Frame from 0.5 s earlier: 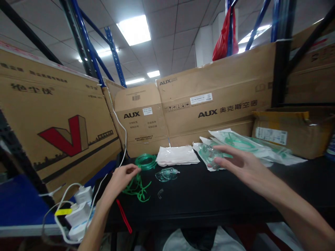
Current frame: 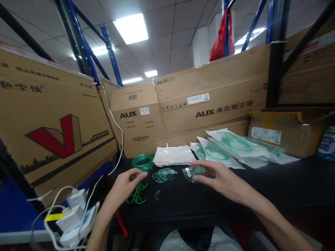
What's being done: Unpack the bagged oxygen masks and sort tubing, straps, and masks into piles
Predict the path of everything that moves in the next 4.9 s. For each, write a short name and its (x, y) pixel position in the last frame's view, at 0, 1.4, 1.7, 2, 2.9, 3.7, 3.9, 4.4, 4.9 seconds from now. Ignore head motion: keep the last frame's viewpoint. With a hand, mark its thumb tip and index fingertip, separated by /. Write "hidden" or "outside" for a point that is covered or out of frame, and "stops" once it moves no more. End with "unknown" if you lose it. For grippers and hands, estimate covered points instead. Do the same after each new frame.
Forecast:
clear green oxygen mask: (193, 174) (189, 183) (191, 182) (195, 178) (194, 184) (191, 183) (191, 185) (191, 187) (189, 187)
metal nose clip: (188, 172) (185, 180) (188, 180) (190, 176) (190, 180) (185, 181) (185, 184) (179, 178) (168, 186)
left hand: (148, 174)/(146, 179) (185, 181)/(188, 180) (186, 179)/(185, 177) (191, 179)/(191, 182) (190, 183)/(189, 177) (187, 186)/(188, 178) (188, 189)/(189, 180) (180, 181)/(180, 172) (166, 195)/(165, 194)
right hand: (194, 177)/(188, 166) (187, 181)/(186, 178) (189, 179)/(187, 176) (191, 176)/(188, 172) (191, 178)/(187, 177) (191, 185)/(189, 178) (190, 183)/(188, 181) stops

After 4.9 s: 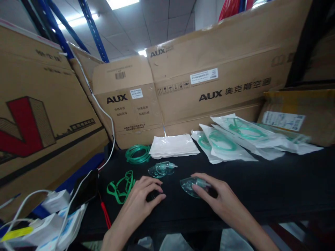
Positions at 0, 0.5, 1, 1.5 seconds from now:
clear green oxygen mask: (193, 186) (188, 167) (169, 168) (164, 169)
metal nose clip: (167, 186) (155, 194) stops
left hand: (164, 195)/(163, 194) (158, 173)/(161, 167) (162, 167)/(165, 163) (161, 167)/(165, 164)
right hand: (193, 185)/(190, 178) (188, 169)/(186, 164) (175, 169)/(169, 162) (173, 169)/(166, 162)

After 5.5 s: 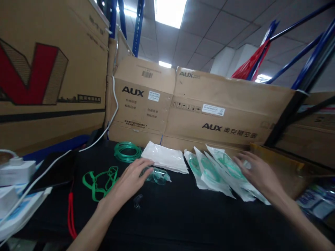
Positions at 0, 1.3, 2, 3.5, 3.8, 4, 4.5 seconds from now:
plastic mask bag: (228, 164) (183, 146) (185, 147) (174, 157) (172, 157) (173, 157) (212, 166)
coiled green tubing: (228, 164) (190, 151) (188, 151) (259, 166) (236, 184) (222, 197) (206, 210)
clear green oxygen mask: hidden hidden hidden (248, 160) (219, 180) (201, 194) (180, 205)
green elastic strap: hidden hidden hidden (258, 174) (236, 200) (217, 214) (196, 218)
left hand: (153, 169)/(156, 164) (188, 144)/(188, 147) (184, 140)/(184, 142) (169, 154)/(166, 151) (180, 156)/(177, 152) (182, 159)/(179, 156) (199, 178)/(196, 179)
right hand: (229, 161)/(231, 157) (194, 162)/(190, 154) (198, 159)/(194, 164) (284, 172)/(270, 174) (263, 189)/(253, 194) (243, 200)/(234, 203) (221, 200)/(216, 195)

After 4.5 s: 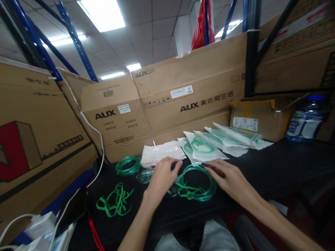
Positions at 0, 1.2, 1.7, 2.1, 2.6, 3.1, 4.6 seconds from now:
coiled green tubing: (197, 182) (197, 183) (193, 185) (193, 185) (189, 162) (170, 149) (123, 167)
clear green oxygen mask: (173, 190) (170, 193) (167, 201) stops
left hand: (182, 161)/(182, 162) (172, 185)/(173, 190) (165, 174)/(165, 182) (179, 181)/(171, 183) (177, 166)/(171, 155) (161, 146)/(163, 151) (162, 190)/(160, 200)
right hand: (205, 169)/(201, 166) (190, 176)/(183, 180) (190, 169)/(186, 164) (201, 175)/(199, 171) (190, 153)/(182, 151) (174, 141)/(173, 131) (172, 179)/(171, 182)

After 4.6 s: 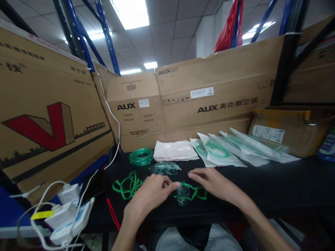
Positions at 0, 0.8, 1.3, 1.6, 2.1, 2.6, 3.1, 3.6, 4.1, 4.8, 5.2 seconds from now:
clear green oxygen mask: (183, 194) (187, 179) (195, 175) (193, 176) (195, 178) (212, 174) (210, 178) (200, 185) (217, 174) (201, 182) (198, 186)
green elastic strap: (197, 192) (194, 201) (196, 180) (196, 183) (188, 181) (206, 186) (190, 181) (183, 205) (173, 200) (128, 189) (129, 189)
left hand: (178, 183)/(174, 193) (183, 183)/(189, 172) (186, 177)/(186, 175) (188, 182)/(188, 185) (188, 184)/(189, 185) (182, 178)/(184, 178) (180, 183)/(181, 191) (195, 185)/(195, 189) (186, 185)/(183, 191) (135, 173)/(131, 175) (135, 179)/(133, 170)
right hand: (189, 175)/(186, 178) (193, 181)/(197, 168) (192, 182)/(192, 174) (190, 185)/(190, 176) (193, 187)/(192, 178) (212, 181)/(209, 173) (209, 183)/(206, 175) (203, 196)/(194, 180) (217, 180)/(211, 167) (202, 188)/(197, 175) (198, 193)/(192, 176)

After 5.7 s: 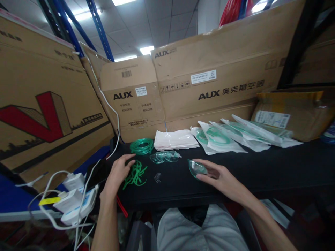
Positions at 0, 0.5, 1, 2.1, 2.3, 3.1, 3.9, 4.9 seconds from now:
clear green oxygen mask: (197, 169) (190, 168) (192, 169) (194, 174) (195, 170) (196, 170) (202, 173) (195, 172)
left hand: (134, 158)/(136, 154) (181, 163)/(183, 173) (188, 167)/(193, 170) (191, 170)/(193, 169) (189, 164)/(187, 163) (192, 165)/(194, 168) (197, 167)/(198, 169) (191, 174)/(192, 165)
right hand: (196, 176)/(192, 161) (194, 174)/(189, 160) (191, 170)/(187, 161) (191, 170)/(187, 164) (194, 167)/(190, 159) (196, 166)/(192, 159) (199, 166)/(193, 161) (193, 175)/(189, 166)

